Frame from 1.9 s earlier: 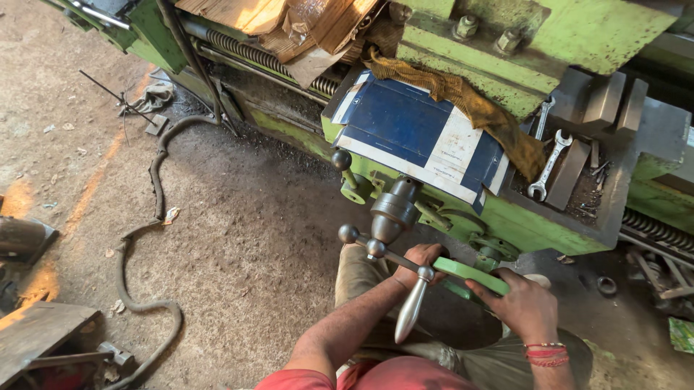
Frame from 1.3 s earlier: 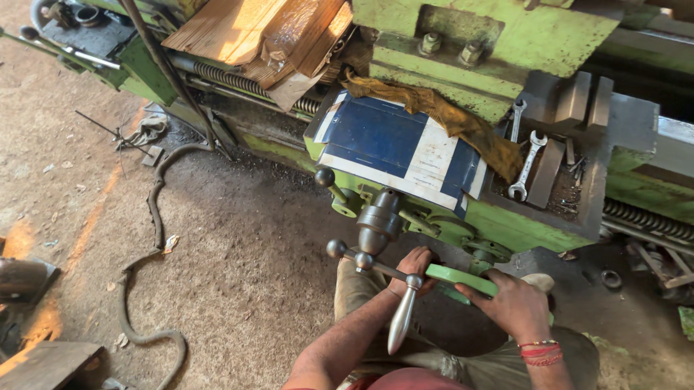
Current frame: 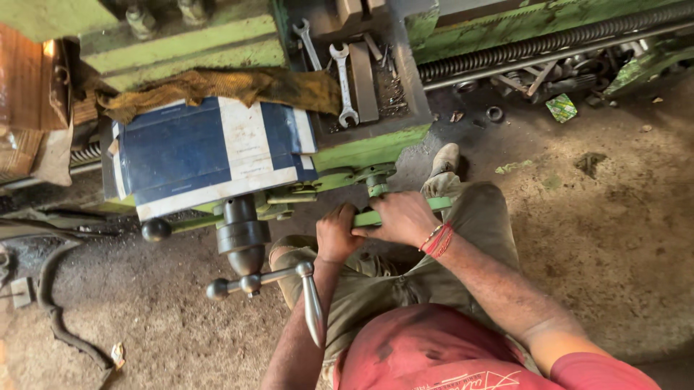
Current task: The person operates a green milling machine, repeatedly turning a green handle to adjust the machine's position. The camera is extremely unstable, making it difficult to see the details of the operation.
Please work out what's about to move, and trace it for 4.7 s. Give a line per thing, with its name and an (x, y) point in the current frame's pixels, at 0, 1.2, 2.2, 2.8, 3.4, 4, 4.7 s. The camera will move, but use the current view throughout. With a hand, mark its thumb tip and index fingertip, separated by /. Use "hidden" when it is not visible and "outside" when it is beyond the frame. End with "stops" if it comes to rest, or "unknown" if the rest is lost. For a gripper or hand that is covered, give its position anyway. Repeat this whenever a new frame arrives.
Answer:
green handwheel: (399, 213) (404, 200) (383, 198) (382, 199) (382, 198) (385, 203) (378, 218)
left hand: (364, 224)/(354, 211) (380, 214)/(365, 206) (366, 208)/(356, 197) (364, 209)/(351, 201) (363, 208)/(350, 202) (360, 216)/(345, 211) (351, 222)/(338, 219)
right hand: (357, 237)/(380, 210) (323, 327)/(294, 298) (370, 214)/(363, 179) (370, 213)/(380, 191) (379, 209)/(383, 185) (398, 209)/(404, 188) (383, 226)/(402, 203)

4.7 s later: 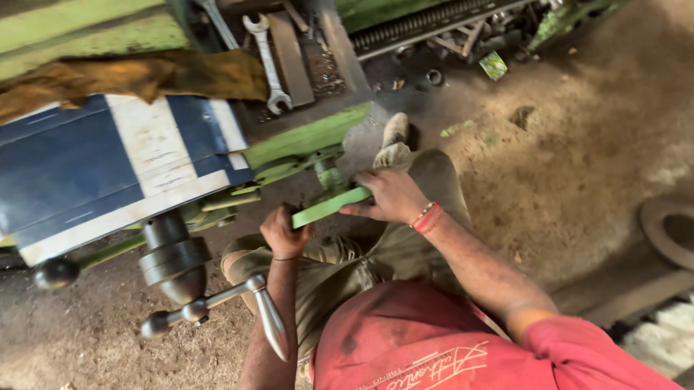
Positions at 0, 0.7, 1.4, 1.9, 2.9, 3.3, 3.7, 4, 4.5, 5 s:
left hand: (309, 212)/(295, 211) (300, 206)/(293, 217) (299, 205)/(291, 217) (298, 206)/(291, 217) (296, 205)/(288, 217) (295, 206)/(287, 217) (297, 210)/(290, 215) (301, 211)/(291, 214) (306, 216)/(293, 208) (328, 213)/(313, 201)
right hand: (344, 213)/(361, 185) (340, 215)/(353, 181) (337, 217)/(352, 183) (336, 218)/(351, 185) (331, 218)/(348, 186) (330, 219)/(346, 185) (333, 218)/(348, 183) (348, 211)/(359, 177) stops

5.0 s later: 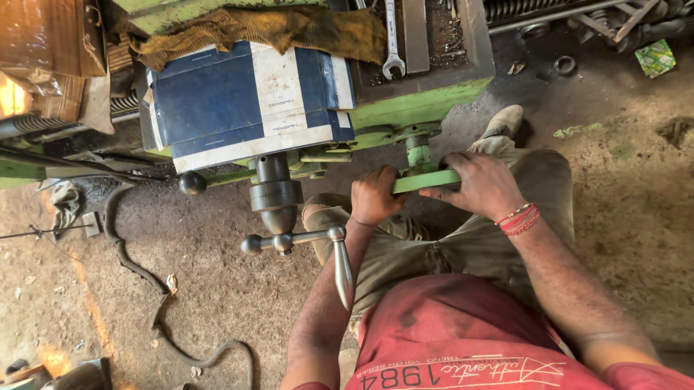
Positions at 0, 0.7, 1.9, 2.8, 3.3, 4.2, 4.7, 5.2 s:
right hand: (425, 195)/(450, 165) (441, 190)/(459, 159) (434, 193)/(453, 163) (431, 192)/(452, 162) (430, 191)/(452, 161) (433, 180)/(451, 153) (430, 181)/(449, 155) (427, 181)/(446, 152)

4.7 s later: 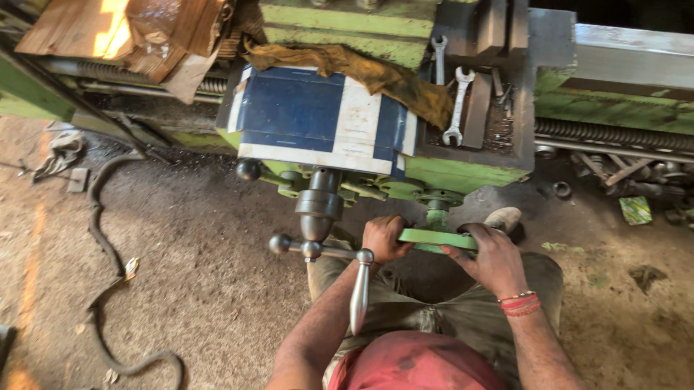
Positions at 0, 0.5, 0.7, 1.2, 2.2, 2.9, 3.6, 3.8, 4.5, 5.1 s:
left hand: (412, 239)/(401, 230) (409, 240)/(400, 229) (410, 239)/(399, 229) (409, 237)/(399, 227) (407, 237)/(397, 226) (407, 236)/(397, 225) (404, 235)/(396, 224) (403, 235)/(392, 226) (396, 239)/(385, 233) (397, 232)/(384, 233)
right hand: (444, 248)/(465, 231) (442, 248)/(463, 228) (442, 248)/(464, 228) (442, 246)/(465, 227) (437, 245)/(462, 228) (434, 246)/(457, 228) (429, 245)/(454, 227) (428, 245)/(453, 229) (418, 251)/(446, 233) (415, 253)/(445, 236)

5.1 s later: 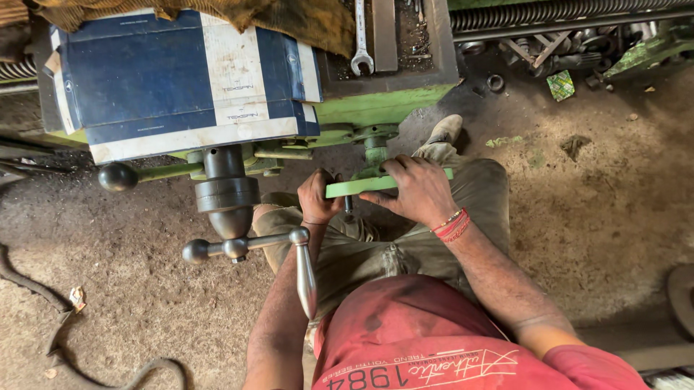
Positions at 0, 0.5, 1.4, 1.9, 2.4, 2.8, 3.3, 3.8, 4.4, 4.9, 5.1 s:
left hand: (342, 178)/(329, 183) (341, 178)/(329, 182) (340, 177)/(329, 180) (344, 194)/(332, 181) (363, 205)/(356, 174) (360, 190)/(353, 175) (368, 188)/(349, 179) stops
right hand: (364, 198)/(389, 171) (361, 199)/(389, 172) (359, 199)/(384, 171) (358, 200)/(383, 167) (356, 203)/(380, 172) (353, 205)/(367, 164) (406, 187)/(415, 168) (402, 195)/(417, 175) (399, 196)/(421, 177) (395, 197)/(416, 174) (395, 196)/(415, 171)

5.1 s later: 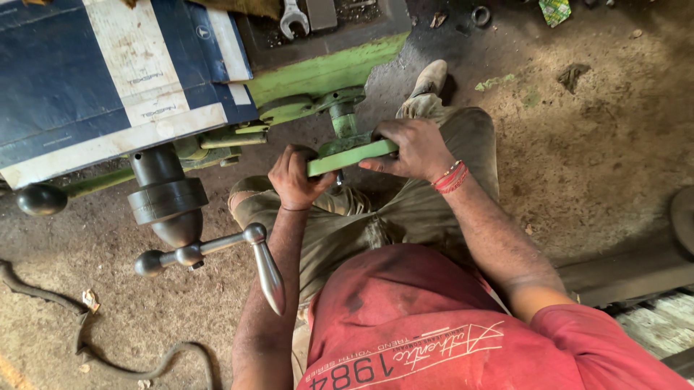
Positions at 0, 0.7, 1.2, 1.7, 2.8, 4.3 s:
green handwheel: (352, 157) (345, 160) (340, 161) (337, 162) (336, 161) (345, 156)
left hand: (334, 162)/(310, 156) (330, 164)/(306, 159) (324, 161)/(304, 159) (324, 162)/(300, 162) (325, 164)/(298, 163) (316, 168)/(290, 163)
right hand: (362, 167)/(383, 136) (356, 169)/(374, 135) (351, 170)/(370, 138) (348, 171)/(365, 137) (343, 172)/(364, 139) (333, 177)/(354, 144)

